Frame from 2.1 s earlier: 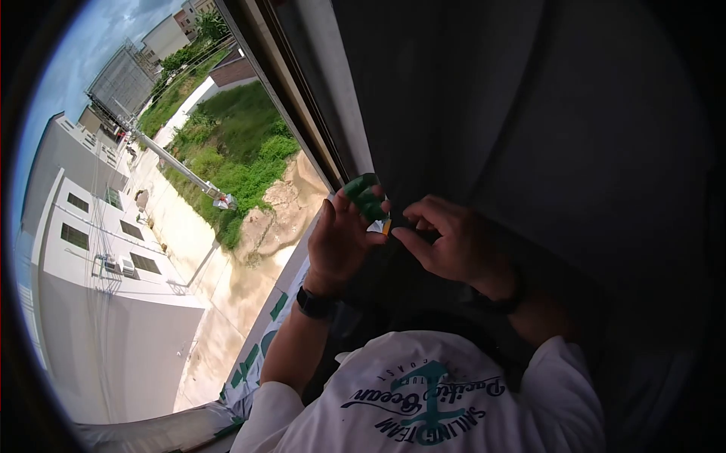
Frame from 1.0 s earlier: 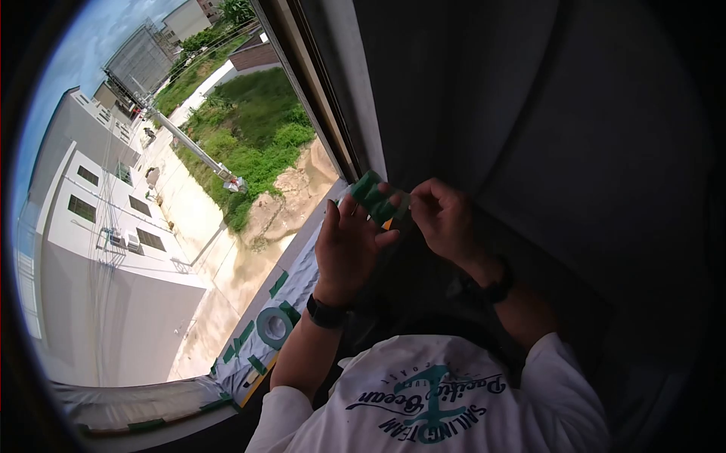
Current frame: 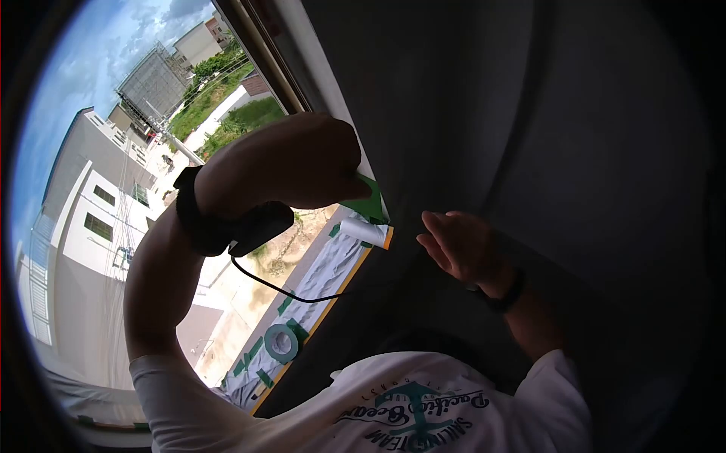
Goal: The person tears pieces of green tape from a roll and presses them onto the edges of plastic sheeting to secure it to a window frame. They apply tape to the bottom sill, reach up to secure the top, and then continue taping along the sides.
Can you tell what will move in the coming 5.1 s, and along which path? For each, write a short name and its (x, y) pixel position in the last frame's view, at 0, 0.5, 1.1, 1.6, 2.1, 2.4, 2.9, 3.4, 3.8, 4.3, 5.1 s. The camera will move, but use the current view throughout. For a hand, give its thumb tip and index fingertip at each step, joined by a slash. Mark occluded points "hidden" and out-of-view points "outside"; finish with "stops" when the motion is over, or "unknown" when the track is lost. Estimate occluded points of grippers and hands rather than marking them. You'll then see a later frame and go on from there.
green tape strip: (365, 200) (414, 235) (397, 214) (416, 182) (400, 135) (385, 130) (325, 35) outside hidden hidden outside
left hand: (360, 190)/(341, 187) (386, 241)/(396, 222) (367, 226)/(377, 214) (376, 206)/(397, 181) (385, 162)/(395, 134) (375, 149)/(380, 127) (317, 93)/(321, 82) (184, 37)/(197, 21) (103, 13)/(118, 2) unknown
right hand: (425, 237)/(425, 220) (462, 166)/(381, 210) (440, 222)/(431, 195) (462, 177)/(463, 150) (443, 134)/(443, 125) (402, 111)/(395, 97) outside unknown

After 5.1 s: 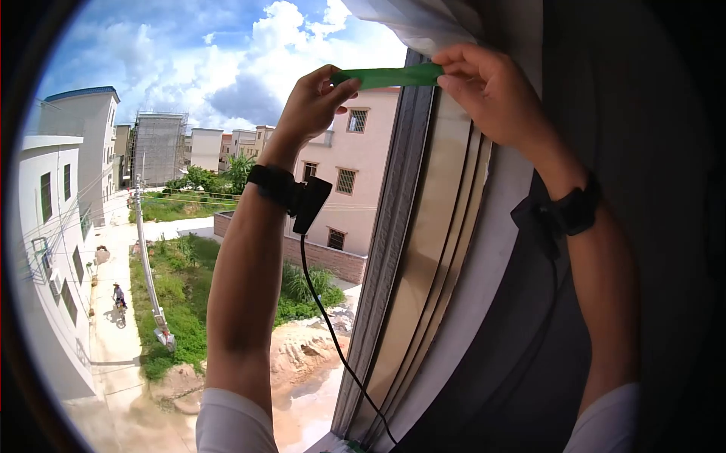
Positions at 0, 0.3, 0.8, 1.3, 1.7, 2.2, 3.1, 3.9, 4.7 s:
green tape strip: (388, 77) (360, 53) (360, 75) (356, 76) (355, 60) (362, 56) (418, 32) (461, 38) (470, 29)
left hand: (358, 79)/(354, 82) (343, 50)/(343, 53) (337, 71)/(343, 62) (326, 70)/(337, 67) (340, 58)/(346, 62) (347, 56)/(359, 49) (413, 17)/(411, 15) (432, 27)/(430, 18) (448, 24)/(456, 28)
right hand: (445, 77)/(438, 60) (401, 62)/(397, 47) (387, 94)/(381, 77) (391, 101)/(386, 91) (395, 69)/(392, 65) (393, 64)/(389, 57) (437, 74)/(431, 60) (467, 77)/(458, 63) (474, 58)/(457, 49)

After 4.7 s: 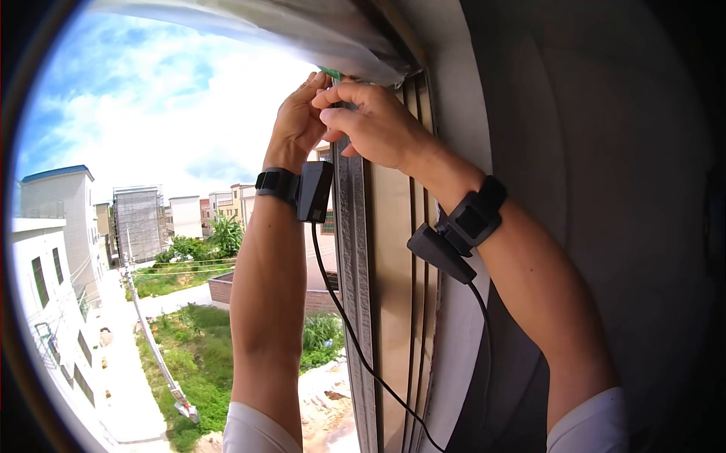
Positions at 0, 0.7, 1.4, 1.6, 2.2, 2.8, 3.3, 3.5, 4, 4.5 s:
left hand: (318, 75)/(330, 73) (329, 75)/(328, 81) (339, 87)/(344, 87) (336, 92)/(343, 88) (380, 98)/(375, 88) (388, 122)/(376, 120) outside unknown
right hand: (324, 113)/(316, 105) (313, 127)/(310, 112) (342, 133)/(339, 103) (343, 131)/(336, 106) (549, 292)/(512, 257) (588, 377)/(576, 359) (526, 432)/(515, 435) outside outside outside

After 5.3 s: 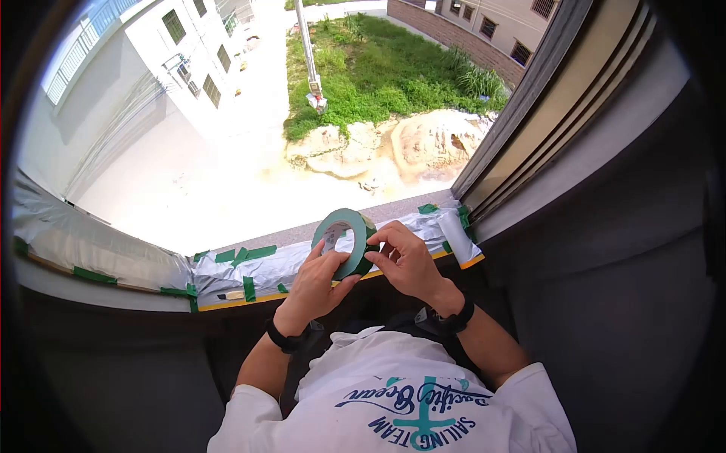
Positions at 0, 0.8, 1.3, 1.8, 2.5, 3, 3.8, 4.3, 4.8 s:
roll of green tape: (345, 243) hidden hidden hidden hidden (352, 310) (396, 310) hidden hidden
green tape strip: hidden hidden hidden hidden hidden hidden hidden (401, 312) (406, 286)

